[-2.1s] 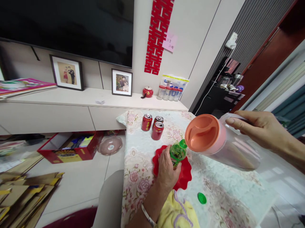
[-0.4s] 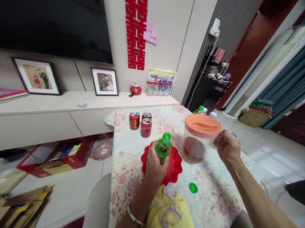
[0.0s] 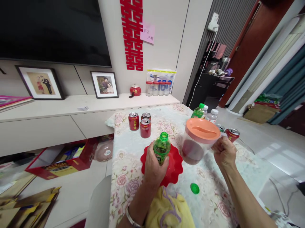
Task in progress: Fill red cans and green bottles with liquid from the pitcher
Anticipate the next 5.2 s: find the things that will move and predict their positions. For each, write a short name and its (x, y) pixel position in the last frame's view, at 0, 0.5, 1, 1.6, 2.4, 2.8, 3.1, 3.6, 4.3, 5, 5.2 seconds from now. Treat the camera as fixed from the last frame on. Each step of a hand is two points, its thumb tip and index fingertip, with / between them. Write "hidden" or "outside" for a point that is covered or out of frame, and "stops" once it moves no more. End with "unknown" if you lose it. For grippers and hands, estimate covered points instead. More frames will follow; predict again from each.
green bottle cap: (194, 188) (194, 188) (194, 188) (194, 188) (189, 179) (179, 144) (172, 136) (166, 137) stops
right hand: (222, 134)/(219, 142) (223, 140)/(223, 149) (225, 143)/(219, 143) (207, 186)/(206, 180) (189, 185)/(186, 180) (177, 148)/(176, 141) (171, 140)/(167, 134) (168, 139)/(161, 139) (160, 139)/(167, 141) (168, 138)/(163, 139) (164, 139)/(166, 139)

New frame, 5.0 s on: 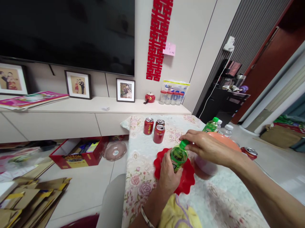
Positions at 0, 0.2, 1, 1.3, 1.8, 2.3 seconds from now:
right hand: (186, 145)/(180, 146) (182, 145)/(183, 146) (179, 144)/(184, 146) (187, 147)/(177, 141) (184, 146)/(179, 140) (183, 147)/(180, 141)

